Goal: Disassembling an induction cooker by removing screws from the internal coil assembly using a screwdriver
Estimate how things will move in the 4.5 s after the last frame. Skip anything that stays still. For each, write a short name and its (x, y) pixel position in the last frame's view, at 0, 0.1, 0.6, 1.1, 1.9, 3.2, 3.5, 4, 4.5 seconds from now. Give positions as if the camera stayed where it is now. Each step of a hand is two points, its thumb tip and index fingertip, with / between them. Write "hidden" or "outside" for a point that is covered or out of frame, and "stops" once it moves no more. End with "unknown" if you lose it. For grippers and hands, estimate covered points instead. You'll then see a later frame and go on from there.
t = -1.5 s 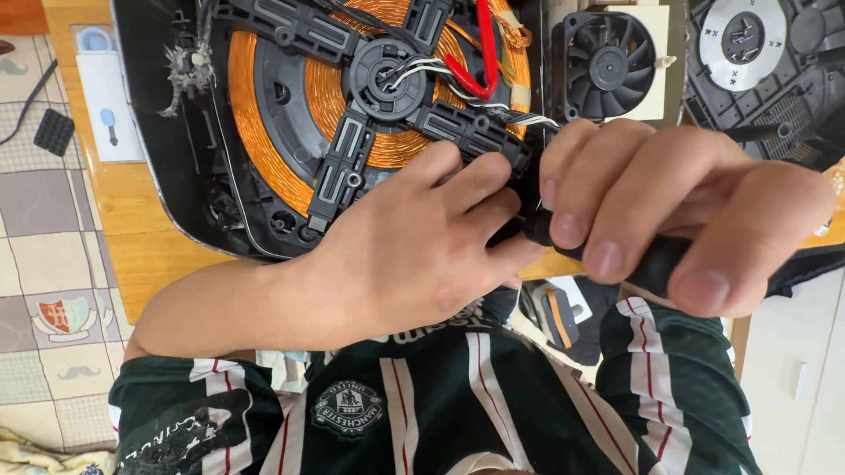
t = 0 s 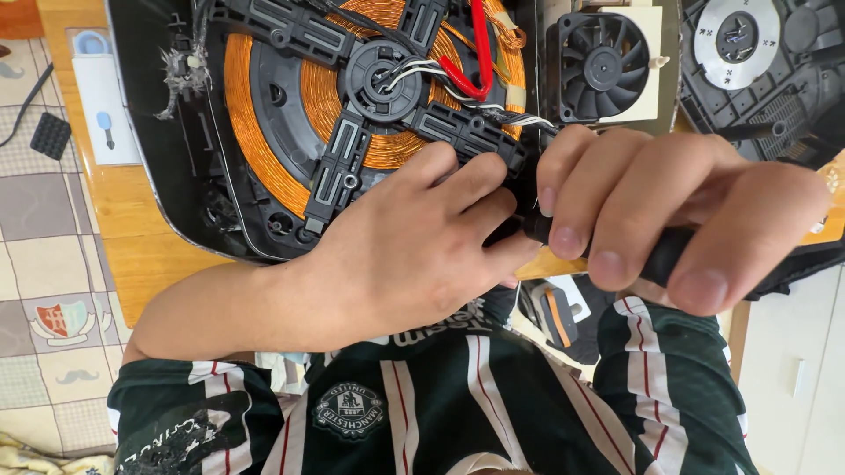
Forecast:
black screwdriver: (647, 261) (646, 261) (641, 258) (626, 270) (615, 277) (608, 258) (622, 255) stops
left hand: (509, 229)/(517, 234) (510, 229)/(520, 232) (499, 224)/(524, 234) (498, 234)/(520, 238) (496, 243)/(529, 239) (517, 237)/(517, 235) (497, 228)/(552, 234) (506, 228)/(534, 228) (503, 235)/(542, 236)
right hand: (699, 288)/(701, 292) (699, 291)/(701, 290) (695, 286)/(694, 293) (677, 319)/(685, 320) (668, 334)/(678, 336) (640, 332)/(687, 307) (683, 282)/(682, 277) (667, 288)/(679, 283) (664, 306)/(679, 305)

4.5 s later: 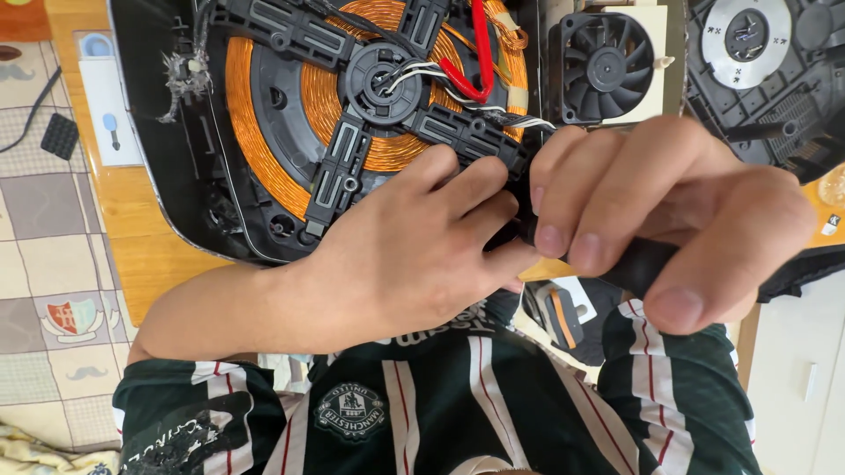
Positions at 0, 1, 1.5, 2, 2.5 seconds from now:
left hand: (504, 237)/(543, 237) (512, 236)/(524, 240) (507, 235)/(549, 236) (504, 230)/(555, 235) (512, 238)/(519, 242)
right hand: (664, 311)/(680, 311) (673, 344)/(689, 323) (673, 291)/(682, 295) (683, 299)/(687, 297) (679, 312)/(688, 311)

